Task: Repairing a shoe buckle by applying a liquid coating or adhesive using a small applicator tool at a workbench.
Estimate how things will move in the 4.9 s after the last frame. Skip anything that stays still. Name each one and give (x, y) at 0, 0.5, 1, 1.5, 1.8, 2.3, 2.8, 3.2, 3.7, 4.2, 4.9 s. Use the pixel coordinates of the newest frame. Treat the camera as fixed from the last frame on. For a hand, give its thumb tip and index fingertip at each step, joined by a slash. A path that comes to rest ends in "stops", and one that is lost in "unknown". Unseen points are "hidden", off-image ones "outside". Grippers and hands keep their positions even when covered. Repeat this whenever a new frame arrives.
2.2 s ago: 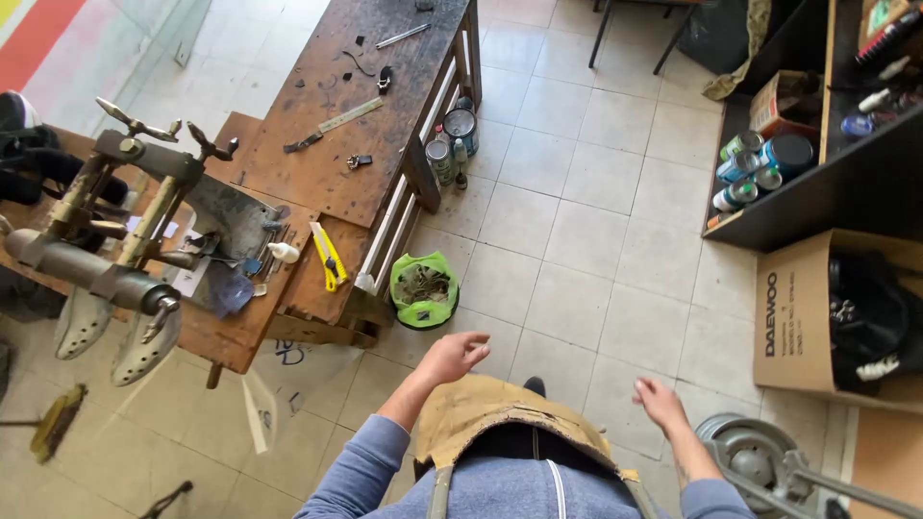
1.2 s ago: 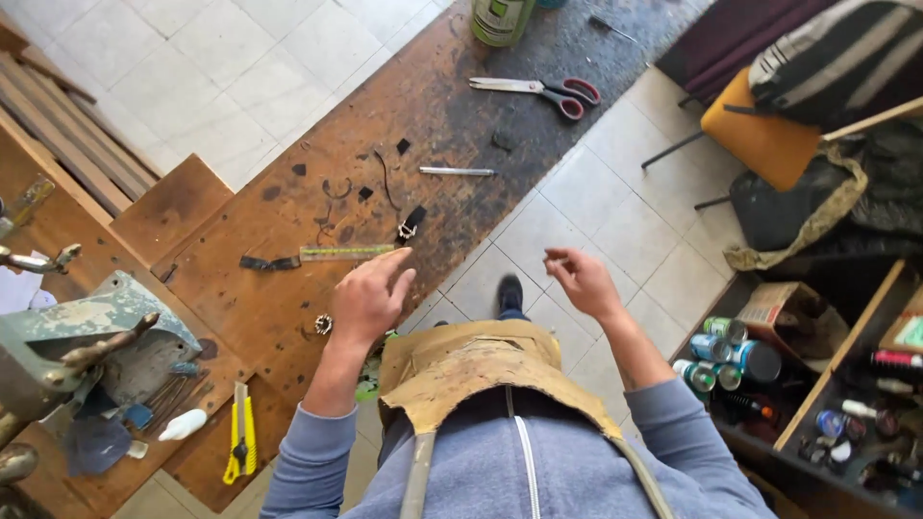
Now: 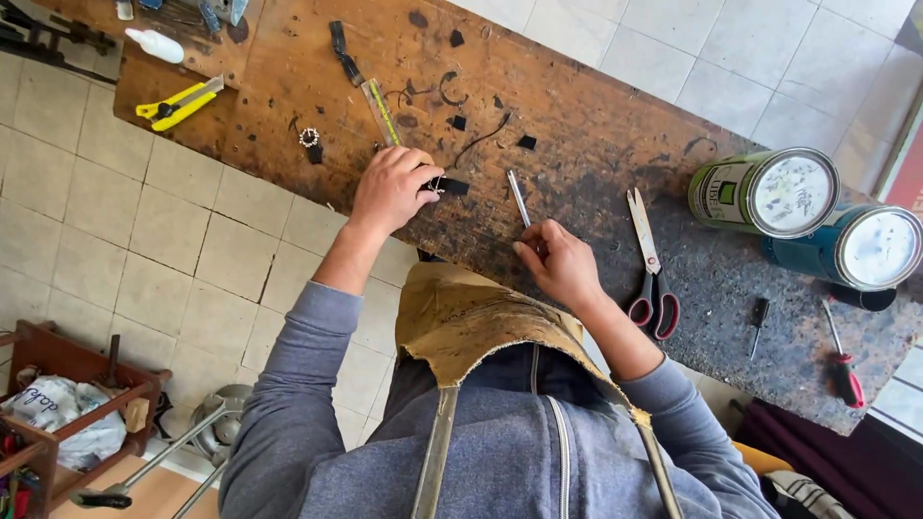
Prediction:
silver buckle with black leather strap: (438, 185) (453, 205) (429, 207) (383, 215) (364, 228) (363, 209) (357, 204) (340, 220) (298, 237) (262, 274) (281, 389)
left hand: (437, 198)/(437, 173) (453, 218)/(456, 191) (421, 221)/(421, 187) (371, 231)/(364, 197) (355, 228)/(354, 209) (342, 203)/(351, 193) (337, 208)/(343, 181) (327, 229)/(325, 204) (294, 247)/(290, 237) (259, 276)/(260, 270) (273, 393)/(271, 376)
right hand: (519, 249)/(530, 238) (470, 207)/(469, 184) (447, 208)/(442, 211) (410, 215)/(404, 222) (388, 223)/(379, 237) (382, 229)/(385, 216) (377, 213)/(381, 210) (365, 221)/(370, 221) (313, 248)/(327, 244) (273, 284)/(286, 276) (282, 394)/(287, 386)

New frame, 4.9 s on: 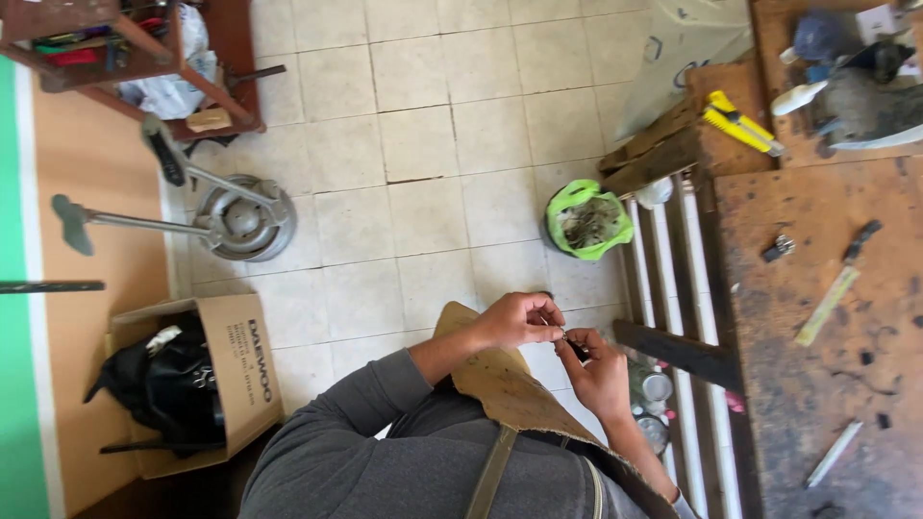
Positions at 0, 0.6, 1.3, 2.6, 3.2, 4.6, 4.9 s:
silver buckle with black leather strap: (568, 342) (474, 367) (405, 296) (446, 307) (441, 312) (434, 326) (438, 327)
left hand: (558, 335)/(561, 320) (462, 366)/(470, 358) (386, 290)/(401, 287) (436, 303)/(441, 302) (428, 311)/(437, 306) (426, 319)/(430, 318) (432, 321)/(436, 317)
right hand: (559, 342)/(566, 342) (468, 373)/(472, 373) (407, 306)/(414, 307) (446, 314)/(449, 315) (445, 318)/(448, 319) (450, 331)/(449, 320) (443, 335)/(452, 327)

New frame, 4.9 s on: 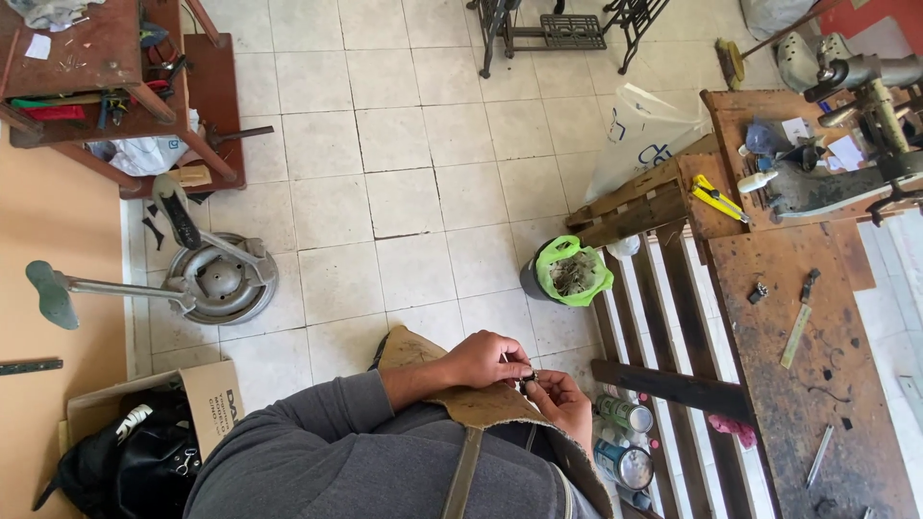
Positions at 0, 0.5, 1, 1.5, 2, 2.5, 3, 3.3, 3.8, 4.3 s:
silver buckle with black leather strap: (528, 379) (526, 376) (523, 358) (521, 359) (518, 361) (521, 357) (516, 360) (517, 354) (517, 344) (528, 332)
left hand: (531, 374)/(527, 370) (532, 368)/(529, 361) (530, 348)/(525, 347) (524, 355)/(519, 348) (526, 359)/(515, 348) (526, 371)/(526, 349) (523, 356)/(516, 345) (519, 349)/(519, 345) (521, 334)/(519, 334) (527, 326)/(528, 316)
right hand: (530, 386)/(533, 378) (530, 381)/(533, 374) (521, 362)/(527, 357) (517, 362)/(523, 358) (518, 364)/(520, 359) (525, 364)/(525, 360) (521, 364)/(522, 359) (523, 361)/(524, 357) (518, 345)/(524, 329) (518, 343)/(527, 331)

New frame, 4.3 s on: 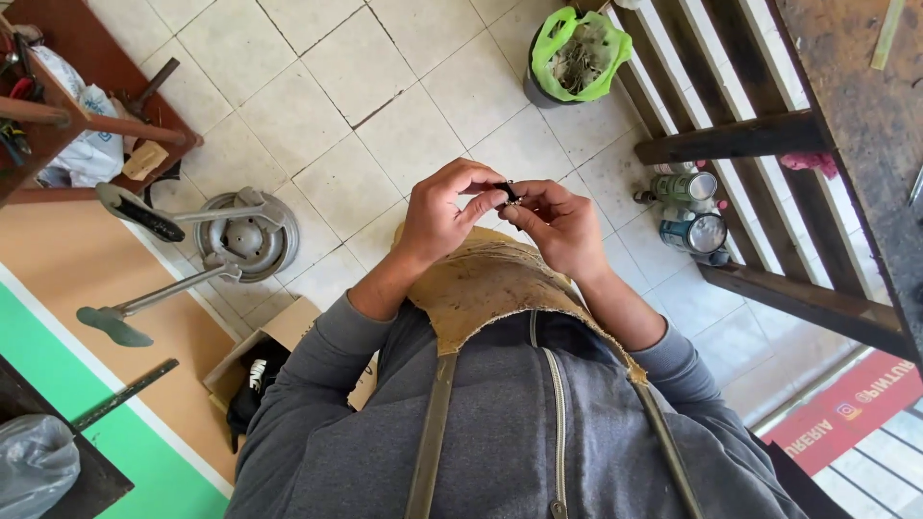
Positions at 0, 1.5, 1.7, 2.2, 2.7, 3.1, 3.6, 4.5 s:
silver buckle with black leather strap: (509, 196) (513, 212) (514, 214) (513, 216) (516, 213) (512, 209) (514, 211) (522, 216)
left hand: (503, 192)/(500, 180) (497, 208)/(504, 207) (499, 214)/(506, 212) (503, 214)/(505, 208) (506, 209)/(506, 204) stops
right hand: (505, 212)/(510, 192) (507, 215)/(512, 195) (505, 226)/(515, 203) (507, 232)/(516, 210) (515, 232)/(521, 211) (516, 229)/(518, 213) (515, 220)/(515, 214) (517, 228)/(516, 216)

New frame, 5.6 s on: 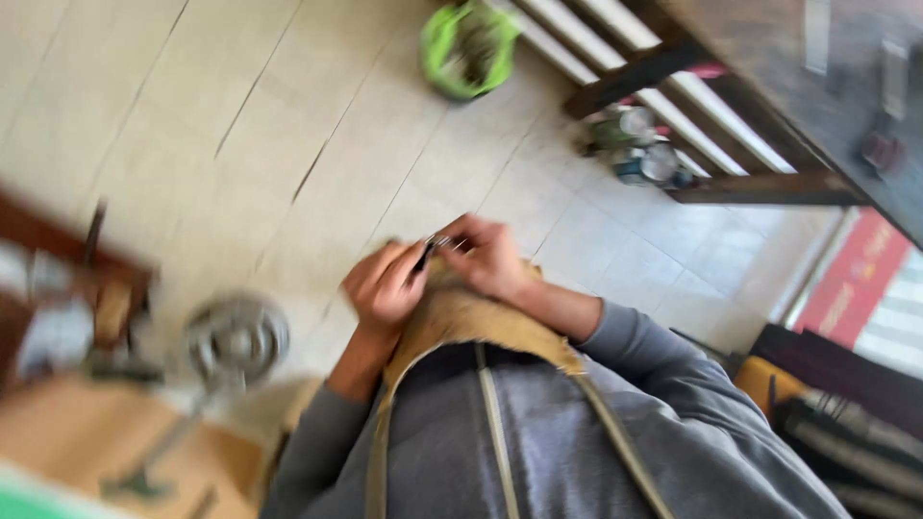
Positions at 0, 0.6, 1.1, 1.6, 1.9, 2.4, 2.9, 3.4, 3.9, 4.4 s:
silver buckle with black leather strap: (436, 244) (465, 226) (485, 226) (512, 230) (543, 235) (579, 249) (577, 258) (574, 259) (570, 264) (568, 252)
left hand: (423, 248)/(424, 248) (458, 232)/(461, 229) (476, 233)/(480, 229) (506, 238)/(503, 233) (536, 243)/(537, 238) (570, 251)/(574, 240) (568, 264)/(569, 259) (565, 264)/(566, 258) (561, 268)/(557, 260) (567, 256)/(570, 251)
right hand: (439, 246)/(439, 236) (466, 230)/(464, 219) (488, 230)/(486, 219) (516, 236)/(515, 224) (547, 240)/(547, 230) (581, 252)/(579, 245) (573, 263)/(575, 253) (572, 266)/(573, 258) (567, 269)/(566, 262) (554, 264)/(554, 252)

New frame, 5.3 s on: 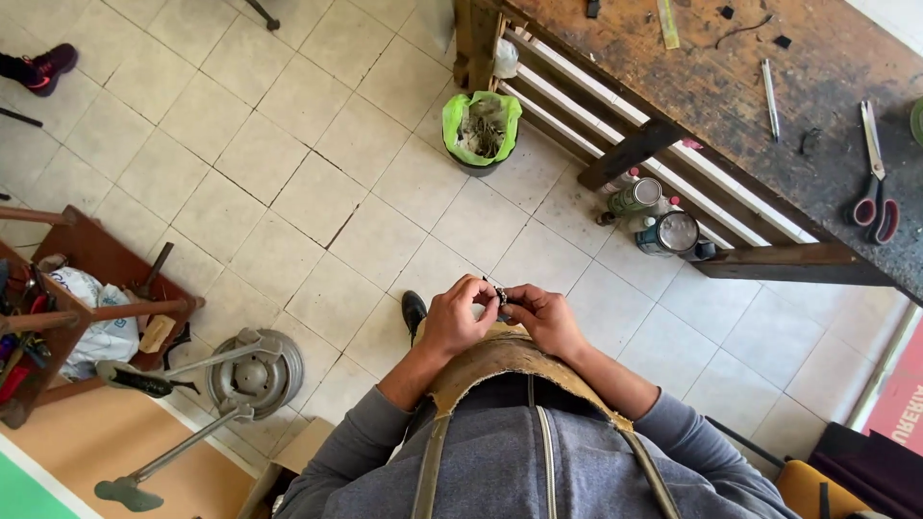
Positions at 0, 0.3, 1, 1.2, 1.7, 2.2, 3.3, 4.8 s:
silver buckle with black leather strap: (499, 297) (495, 290) (494, 295) (495, 295) (501, 294) (504, 303) (517, 329) (501, 305)
left hand: (495, 300)/(492, 295) (489, 292)/(488, 285) (489, 301)/(486, 296) (489, 304)/(487, 298) (500, 309)/(494, 295) (497, 309)/(500, 302) (509, 327)/(515, 321) (495, 308)/(488, 305)
right hand: (504, 309)/(501, 296) (502, 301)/(501, 287) (497, 303)/(501, 297) (500, 304)/(506, 298) (506, 304)/(513, 299) (511, 296)/(503, 286) (519, 333)/(519, 320) (507, 312)/(509, 298)

